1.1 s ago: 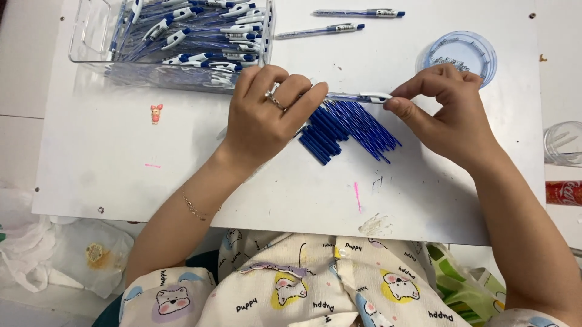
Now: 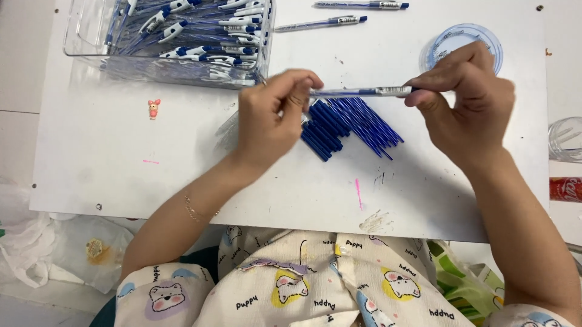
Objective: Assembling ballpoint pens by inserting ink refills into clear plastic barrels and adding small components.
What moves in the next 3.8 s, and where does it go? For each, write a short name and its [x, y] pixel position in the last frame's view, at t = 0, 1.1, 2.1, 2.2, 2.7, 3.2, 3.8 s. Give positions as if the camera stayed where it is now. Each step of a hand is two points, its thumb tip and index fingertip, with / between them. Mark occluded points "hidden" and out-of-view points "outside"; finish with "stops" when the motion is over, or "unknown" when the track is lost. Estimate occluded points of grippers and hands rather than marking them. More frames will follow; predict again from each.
clear pen barrel with white clip: [356, 93] [318, 88] [303, 70] [303, 69] [304, 65] stops
blue pen plunger: [387, 91] [424, 73] hidden hidden hidden hidden hidden
blue ink refill: [336, 93] hidden [411, 160] [411, 160] [411, 160] [411, 160] hidden
left hand: [308, 81]/[321, 86] [251, 70]/[287, 71] [237, 57]/[270, 56] [238, 56]/[269, 56] [247, 48]/[270, 54] [249, 51]/[272, 56] [261, 46]/[279, 45]
right hand: [409, 94]/[417, 92] [438, 91]/[451, 104] [386, 97]/[389, 92] [402, 94]/[406, 80] [437, 83]/[424, 71] [366, 116]/[372, 106] [352, 127]/[358, 128]

